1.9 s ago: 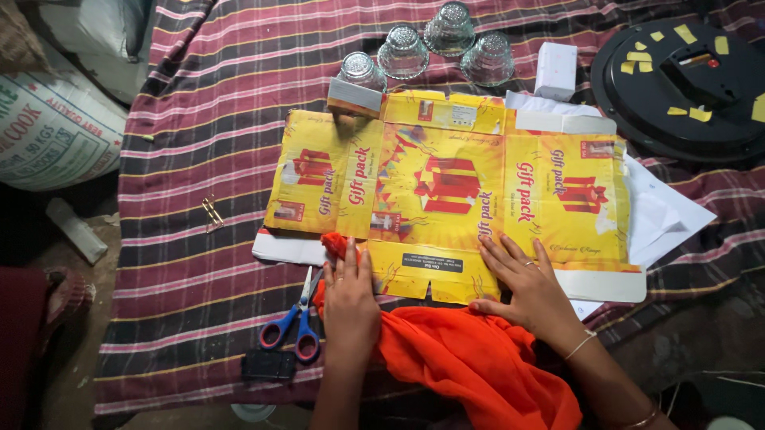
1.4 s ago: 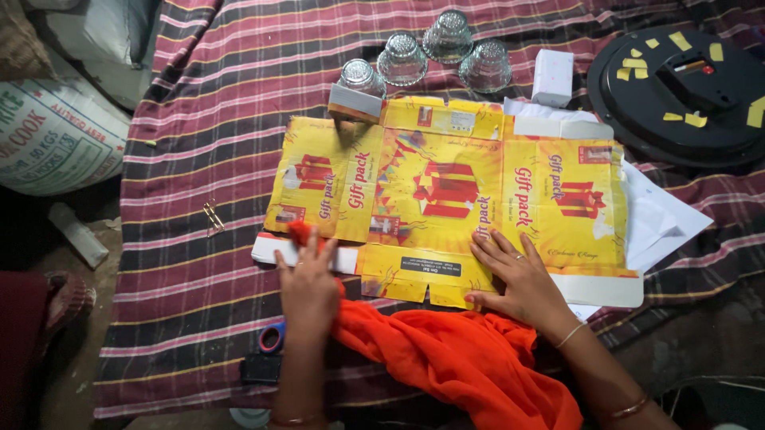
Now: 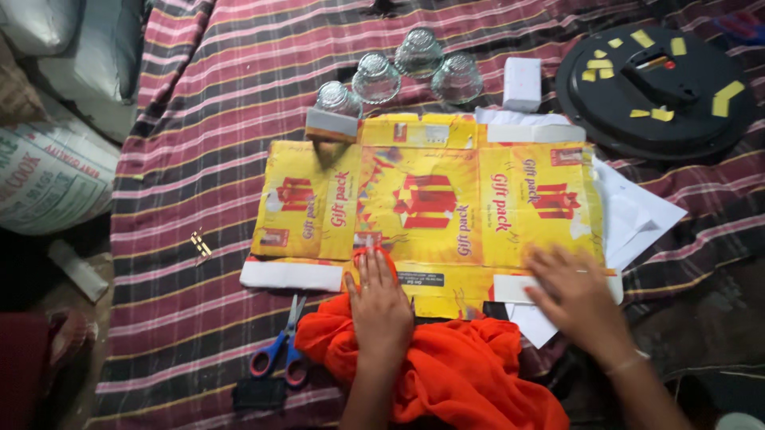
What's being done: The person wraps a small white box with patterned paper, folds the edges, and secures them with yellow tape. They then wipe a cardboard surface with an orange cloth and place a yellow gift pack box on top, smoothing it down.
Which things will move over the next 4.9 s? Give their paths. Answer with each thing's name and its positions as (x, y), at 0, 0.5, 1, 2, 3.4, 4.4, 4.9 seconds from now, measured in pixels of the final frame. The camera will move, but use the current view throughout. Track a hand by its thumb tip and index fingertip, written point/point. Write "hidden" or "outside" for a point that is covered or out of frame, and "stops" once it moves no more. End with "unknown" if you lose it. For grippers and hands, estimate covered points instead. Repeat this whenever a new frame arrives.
orange cloth: (445, 364) (448, 338) (487, 326) (486, 350) (487, 349) (494, 337) (492, 331)
left hand: (398, 283)/(376, 250) (535, 312)/(537, 271) (605, 322)/(614, 282) (520, 279)/(483, 231) (573, 286)/(524, 229) (617, 280)/(596, 224) (614, 282)/(584, 216)
right hand: (528, 292)/(531, 258) (588, 288)/(597, 268) (617, 274)/(616, 249) (583, 281)/(619, 240) (602, 273)/(614, 223) (605, 254)/(611, 229) (605, 258)/(609, 234)

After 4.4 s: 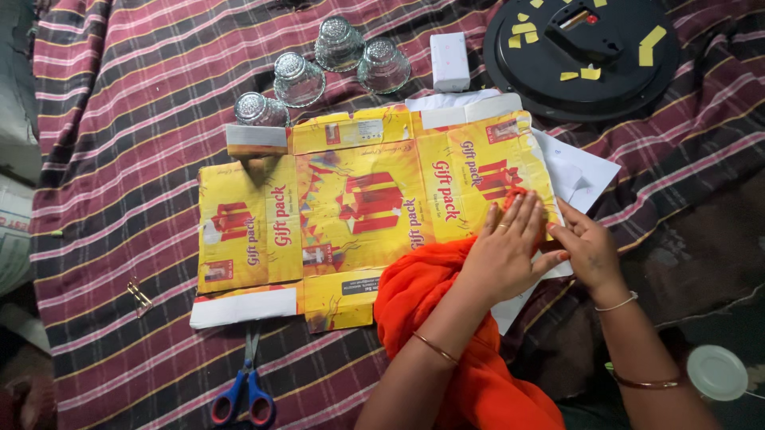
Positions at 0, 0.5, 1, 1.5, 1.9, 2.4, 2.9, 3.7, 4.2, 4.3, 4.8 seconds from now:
orange cloth: (454, 332) (451, 328) (442, 332) (442, 330) (440, 331) (440, 329) (438, 313) (414, 255) (394, 255) (389, 253) (425, 299)
left hand: (564, 256)/(539, 201) (561, 259)/(526, 195) (489, 220)/(438, 176) (486, 221)/(438, 179) (484, 218)/(439, 179) (499, 220)/(445, 175) (504, 178)/(458, 137) (519, 139)/(496, 115) (481, 137)/(444, 111) (473, 141)/(432, 115) (452, 148)/(405, 118)
right hand: (554, 227)/(558, 200) (555, 231)/(557, 205) (551, 230)/(559, 202) (488, 234)/(491, 188) (468, 211)/(482, 159) (507, 171)/(535, 135) (515, 167)/(529, 140) stops

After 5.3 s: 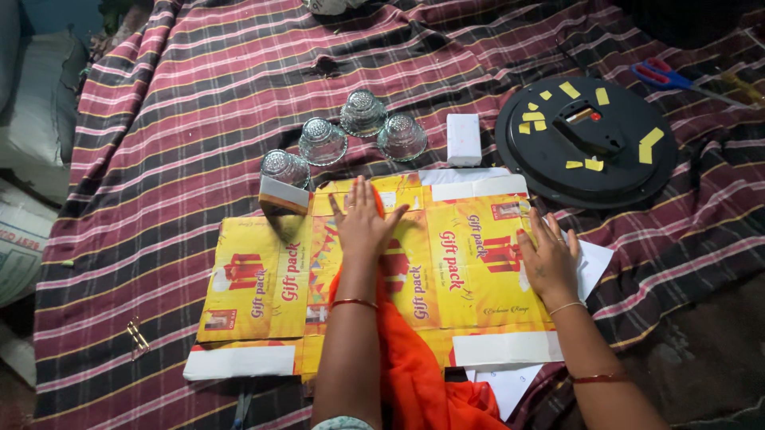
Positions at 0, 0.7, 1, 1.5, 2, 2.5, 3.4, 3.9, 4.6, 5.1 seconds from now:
orange cloth: (406, 352) (395, 359) (393, 360) (372, 362) (379, 361) (380, 361) (378, 370) (373, 364) (348, 331) (339, 331)
left hand: (407, 205)/(365, 179) (356, 217)/(335, 195) (318, 224)/(310, 218) (272, 225)/(267, 218) (282, 218)/(262, 194) (268, 219)/(224, 208) (307, 217)/(299, 209) (315, 215)/(297, 195) (315, 219)/(300, 194) (295, 216)/(265, 197)
right hand: (521, 234)/(532, 212) (523, 234)/(535, 212) (522, 234)/(533, 211) (520, 234)/(531, 211) (521, 233)/(533, 211) (523, 233)/(534, 211) (520, 233)/(528, 212) (433, 250)/(445, 213) (324, 254)/(329, 215) (324, 255)/(332, 216)

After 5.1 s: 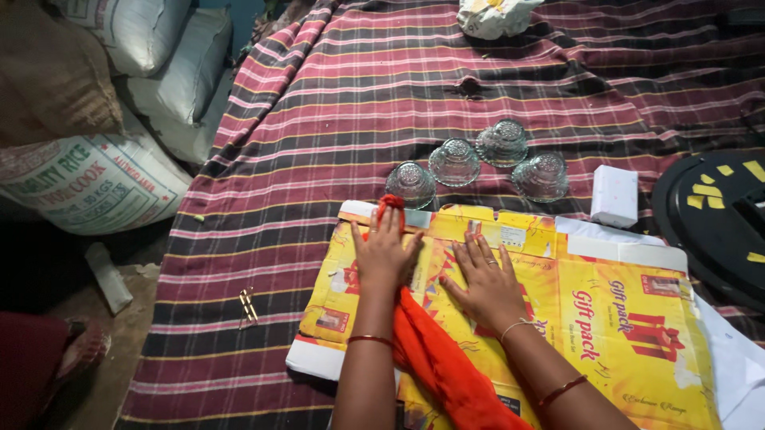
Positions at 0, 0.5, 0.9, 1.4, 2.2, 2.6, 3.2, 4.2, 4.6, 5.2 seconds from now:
orange cloth: (442, 364) (436, 357) (437, 363) (458, 362) (434, 375) (442, 385) (463, 402) (531, 407) (535, 402) (539, 410)
left hand: (422, 232)/(393, 205) (389, 222)/(345, 209) (415, 240)/(381, 213) (458, 267)/(428, 224) (387, 257)/(343, 229) (382, 259)/(339, 232) (395, 275)/(363, 245) (497, 295)/(484, 267) (488, 288)/(472, 266) (490, 289)/(474, 266)
right hand: (444, 279)/(457, 241) (444, 279)/(457, 241) (443, 278)/(457, 240) (444, 284)/(455, 241) (445, 281)/(459, 243) (458, 296)/(469, 250) (502, 299)/(534, 253) (529, 288)/(530, 266) (523, 271)/(523, 269) (528, 274)/(523, 269)

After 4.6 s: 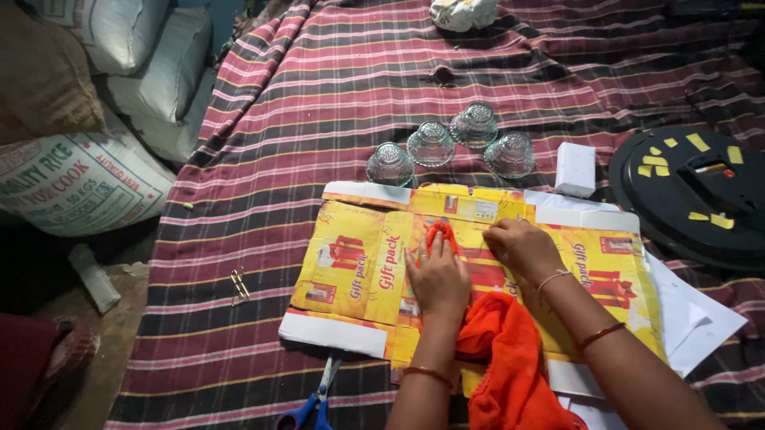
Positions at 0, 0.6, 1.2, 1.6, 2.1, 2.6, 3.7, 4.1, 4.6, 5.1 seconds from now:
orange cloth: (502, 356) (505, 363) (505, 367) (509, 367) (554, 402) stops
left hand: (458, 258)/(443, 239) (460, 259)/(445, 240) (460, 260)/(446, 241) (478, 263)/(470, 245) (560, 339)/(549, 337) (561, 335)/(550, 336) (558, 338)/(548, 341) (559, 335)/(551, 335) stops

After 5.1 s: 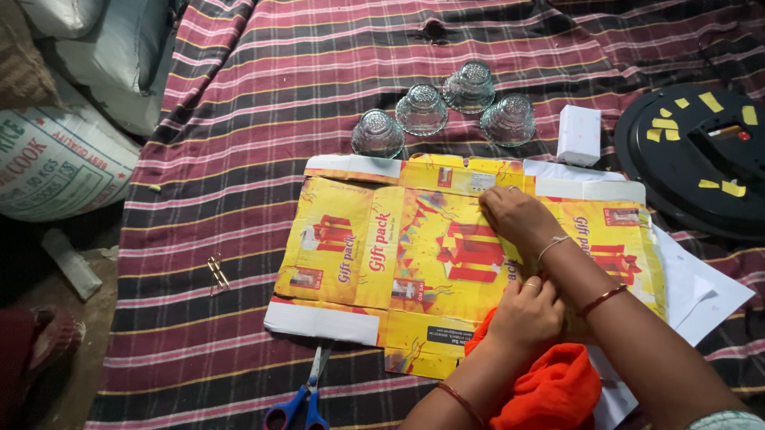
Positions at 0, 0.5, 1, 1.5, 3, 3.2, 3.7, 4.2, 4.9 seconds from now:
small piece of yellow tape: hidden hidden (487, 203) (492, 206) (488, 210) (490, 210) (480, 201) (529, 193) (596, 181)
left hand: (555, 309)/(548, 306) (556, 306)/(549, 306) (555, 307)/(548, 306) (555, 306)/(548, 304) (552, 303)/(546, 305) (552, 303)/(547, 303) (554, 301)/(555, 287) (548, 306)/(541, 310) (557, 304)/(556, 291)
right hand: (482, 209)/(487, 203) (486, 211)/(487, 207) (489, 204)/(491, 203) (497, 200)/(496, 200) (484, 215)/(486, 210) (484, 215)/(488, 209) (479, 211)/(478, 203) (475, 208)/(477, 200) (607, 184)/(609, 184)

